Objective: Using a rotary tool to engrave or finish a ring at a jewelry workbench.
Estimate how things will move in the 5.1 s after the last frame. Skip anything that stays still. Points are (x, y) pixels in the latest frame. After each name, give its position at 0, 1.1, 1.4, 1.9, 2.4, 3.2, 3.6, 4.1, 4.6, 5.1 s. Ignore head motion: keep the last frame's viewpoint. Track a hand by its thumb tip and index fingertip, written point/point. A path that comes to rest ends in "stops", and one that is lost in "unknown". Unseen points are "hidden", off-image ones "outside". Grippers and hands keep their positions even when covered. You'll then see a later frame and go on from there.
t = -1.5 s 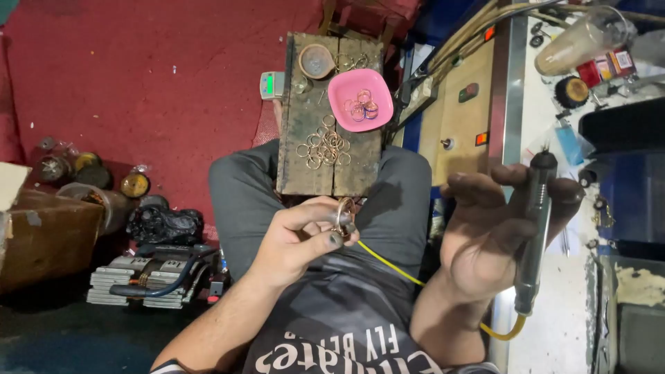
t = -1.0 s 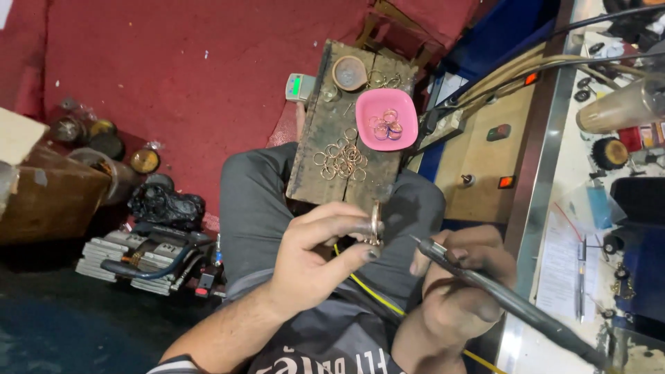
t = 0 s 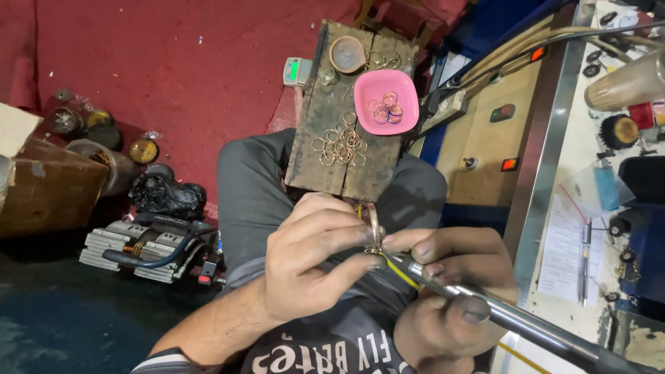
gold ring with ornate setting: (374, 230) (376, 239) (375, 240) (368, 240) (366, 242) (358, 239) (355, 235) (352, 233) stops
metal rotary tool with yellow hose: (509, 316) (478, 308) (474, 309) (467, 307) (469, 309) (465, 309) (459, 303) (455, 300) (448, 295) (455, 298)
left hand: (383, 260)/(371, 235) (383, 269)/(371, 249) (381, 267)/(369, 252) (382, 266)/(368, 253) (382, 271)/(367, 253) (375, 261)/(363, 249) (371, 256)/(359, 247) (369, 252)/(358, 244) (367, 244)/(359, 239) (369, 246)/(358, 238)
right hand: (478, 310)/(437, 274) (447, 292)/(424, 277) (448, 296)/(426, 283) (450, 300)/(426, 293) (433, 279)/(426, 304) (423, 270)/(422, 296) (414, 271)/(414, 279) (411, 267)/(405, 270) (424, 267)/(404, 268) (414, 264)/(406, 267)

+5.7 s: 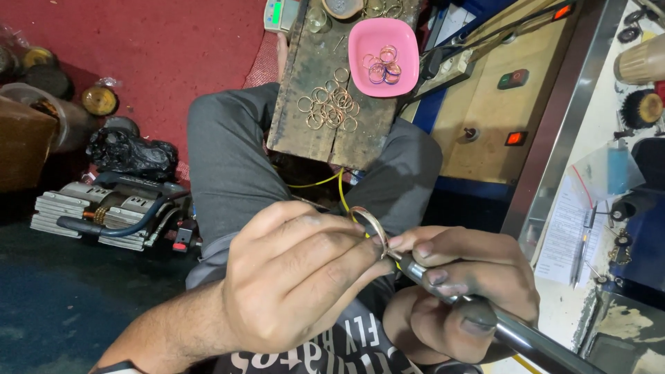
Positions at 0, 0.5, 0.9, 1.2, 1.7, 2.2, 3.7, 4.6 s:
metal rotary tool with yellow hose: (503, 325) (502, 327) (501, 326) (503, 325) (506, 325) (502, 333) (490, 313) (509, 311)
left hand: (392, 263)/(378, 249) (392, 269)/(378, 251) (393, 271)/(379, 251) (394, 271)/(382, 248) (394, 272)/(382, 248) (387, 256)/(377, 254) (384, 240)/(372, 237) (391, 252)/(380, 238)
right hand: (444, 280)/(437, 279) (458, 296)/(435, 279) (446, 293)/(435, 277) (465, 296)/(438, 276) (470, 294)/(440, 279) (446, 298)/(436, 286) (459, 275)/(428, 270) (490, 289)/(446, 276)

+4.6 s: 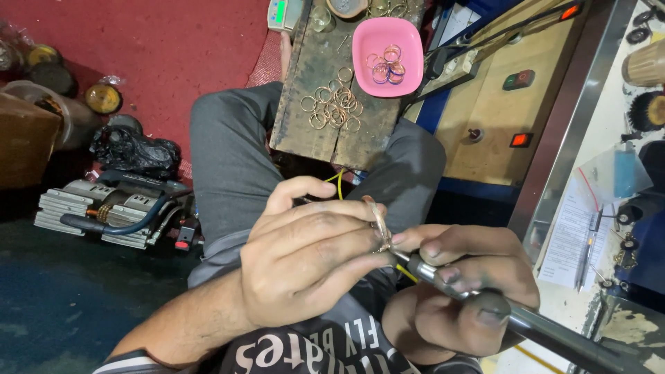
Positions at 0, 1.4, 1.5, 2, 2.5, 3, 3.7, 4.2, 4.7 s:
gold ring with ornate setting: (378, 223) (426, 262) (426, 258) (407, 247) (400, 233) (398, 237) (392, 235) stops
metal rotary tool with yellow hose: (512, 317) (552, 283) (553, 284) (570, 292) (523, 335) (511, 330) (506, 328) stops
left hand: (393, 255)/(382, 241) (413, 281)/(408, 265) (409, 272)/(407, 259) (397, 277)/(402, 258) (397, 262)/(394, 229) (396, 270)/(390, 251) (393, 269)/(385, 254) stops
right hand: (493, 294)/(449, 280) (532, 276)/(500, 219) (537, 280)/(507, 225) (579, 301)/(519, 239) (508, 343)/(463, 296) (493, 328)/(455, 293) (488, 319)/(448, 293) (487, 317)/(447, 292) (484, 316)/(450, 290)

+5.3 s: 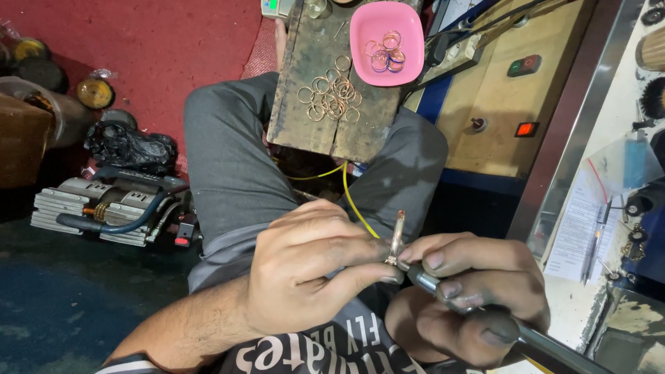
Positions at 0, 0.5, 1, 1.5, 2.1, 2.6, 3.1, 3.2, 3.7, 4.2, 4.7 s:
gold ring with ornate setting: (397, 238) (393, 236) (384, 233) (372, 237) (367, 237) (365, 236) (364, 234) (365, 234) (369, 229) (375, 227) (380, 228)
metal rotary tool with yellow hose: (519, 335) (515, 332) (514, 329) (510, 326) (506, 323) (499, 318) (494, 315) (495, 315) (505, 315) (508, 316) (510, 318)
left hand: (397, 272)/(388, 257) (395, 271)/(386, 256) (399, 270)/(386, 252) (399, 263)/(377, 252) (393, 256)/(370, 252) (388, 251)/(368, 250) (386, 250)/(366, 249) (387, 250)/(368, 247) (391, 254)/(370, 247) (391, 259)/(377, 248) (390, 264)/(381, 247)
right hand: (493, 322)/(455, 293) (490, 320)/(457, 296) (480, 309)/(448, 290) (466, 301)/(441, 286) (453, 297)/(441, 283) (443, 296)/(435, 277) (462, 289)/(430, 277) (462, 291)/(433, 278) (467, 290)/(435, 277) (476, 292)/(437, 280) (469, 294)/(440, 281)

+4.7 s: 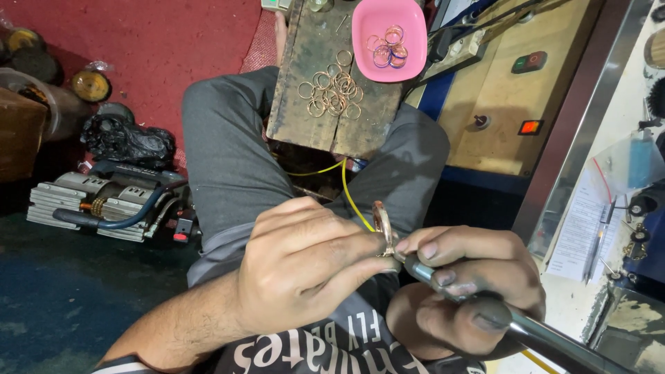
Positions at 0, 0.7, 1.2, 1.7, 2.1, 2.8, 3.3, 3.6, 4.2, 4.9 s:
gold ring with ornate setting: (382, 229) (382, 228) (354, 190) (227, 162) (189, 146) (151, 136) (243, 205) (304, 222) (334, 217) (366, 212)
metal rotary tool with yellow hose: (515, 323) (513, 322) (523, 310) (324, 204) (268, 196) (225, 198) (324, 233) (376, 238) (407, 239) (517, 276)
left hand: (393, 265)/(384, 248) (393, 264)/(383, 247) (353, 222)/(352, 206) (203, 175)/(235, 164) (202, 167)/(190, 149) (155, 145)/(153, 133) (238, 233)/(260, 215) (287, 239)/(325, 242) (327, 233)/(344, 227) (367, 243)/(380, 222)
right hand: (474, 299)/(443, 283) (470, 296)/(441, 281) (535, 295)/(510, 264) (253, 159)/(284, 158) (197, 140)/(222, 154) (158, 139)/(169, 143) (256, 185)/(273, 192) (310, 198)/(326, 206) (344, 199)/(371, 205) (541, 270)/(503, 219)

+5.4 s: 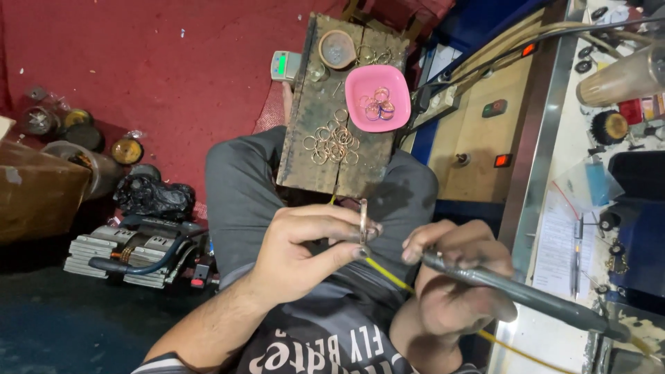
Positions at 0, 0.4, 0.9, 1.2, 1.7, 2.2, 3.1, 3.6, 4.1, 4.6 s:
gold ring with ornate setting: (364, 224) (362, 214) (371, 238) (372, 237) (373, 235) (375, 237) (376, 245) (374, 244) (372, 243) (370, 239)
metal rotary tool with yellow hose: (522, 294) (494, 297) (498, 319) (491, 323) (486, 320) (484, 314) (477, 307) (477, 306) (475, 309) (465, 295)
left hand: (367, 249)/(369, 242) (365, 242)/(363, 228) (376, 267)/(368, 244) (383, 268)/(359, 210) (380, 258)/(366, 219) (378, 254)/(371, 226) (375, 258)/(373, 234) (371, 255)/(372, 234) (370, 254)/(369, 231) (367, 251)/(368, 228)
right hand: (509, 312)/(457, 260) (479, 307)/(439, 245) (474, 312)/(436, 278) (467, 310)/(433, 283) (457, 303)/(427, 279) (465, 295)/(427, 276) (451, 283)/(428, 283) (423, 268)/(432, 275) (420, 285)/(436, 282) (434, 275)/(422, 269)

